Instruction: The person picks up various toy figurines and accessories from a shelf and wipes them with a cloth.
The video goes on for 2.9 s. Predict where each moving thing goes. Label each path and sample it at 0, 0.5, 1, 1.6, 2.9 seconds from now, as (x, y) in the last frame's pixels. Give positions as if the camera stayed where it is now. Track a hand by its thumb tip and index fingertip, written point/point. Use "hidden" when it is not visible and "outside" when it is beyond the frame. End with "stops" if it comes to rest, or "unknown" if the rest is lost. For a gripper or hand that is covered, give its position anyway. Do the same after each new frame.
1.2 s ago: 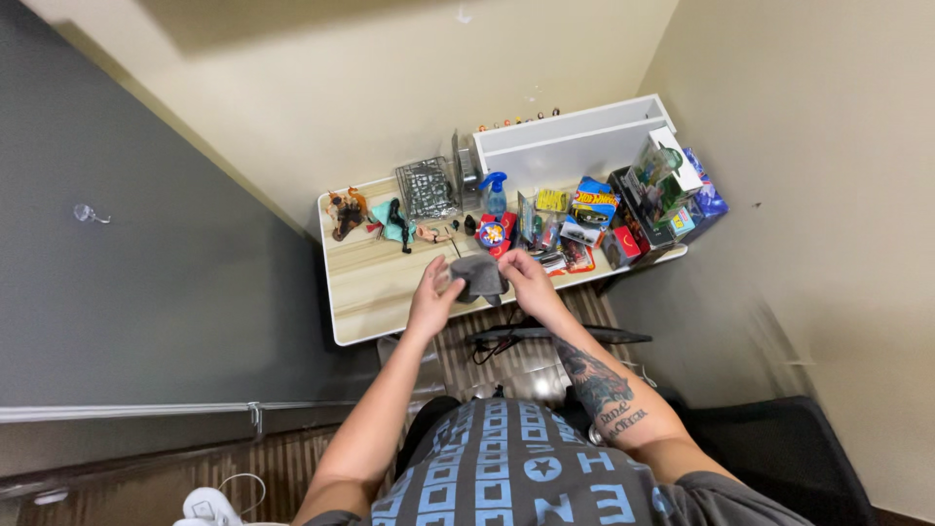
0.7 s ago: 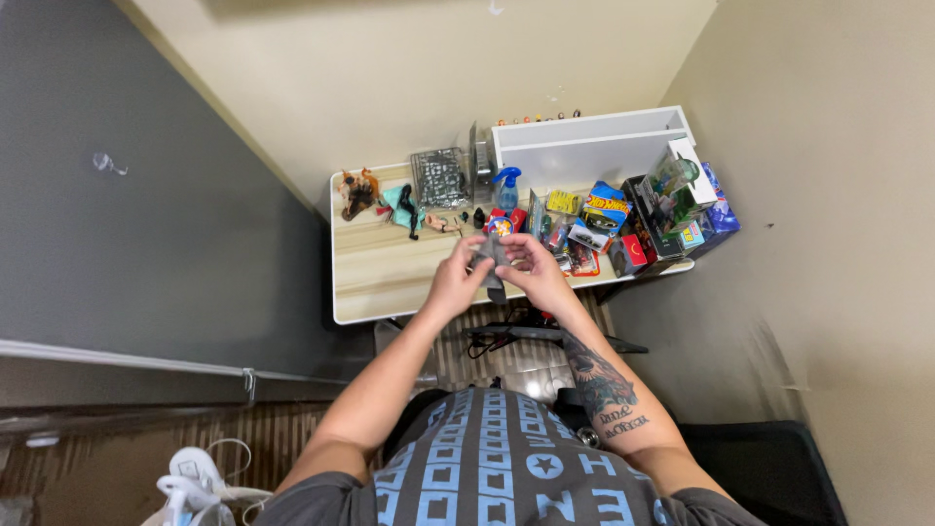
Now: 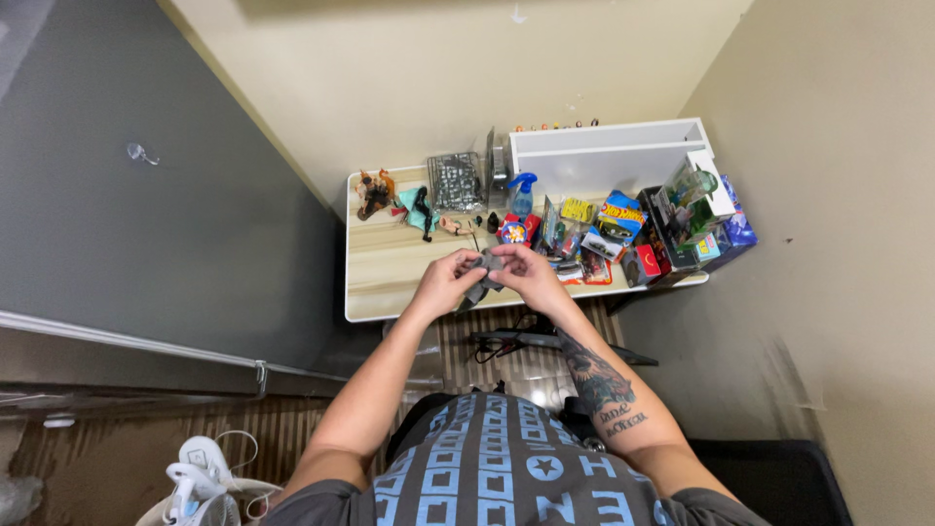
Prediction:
gray cleaning cloth: (484, 276) (487, 261) (460, 270) (496, 249) (469, 223)
left hand: (483, 272)/(481, 260) (470, 242)/(470, 242) (470, 241)/(467, 244) (448, 264)/(450, 253) (435, 177)/(441, 166)
right hand: (491, 277)/(490, 254) (503, 243)/(501, 239) (478, 249)/(483, 229) (521, 226)/(518, 223) (503, 263)/(492, 251)

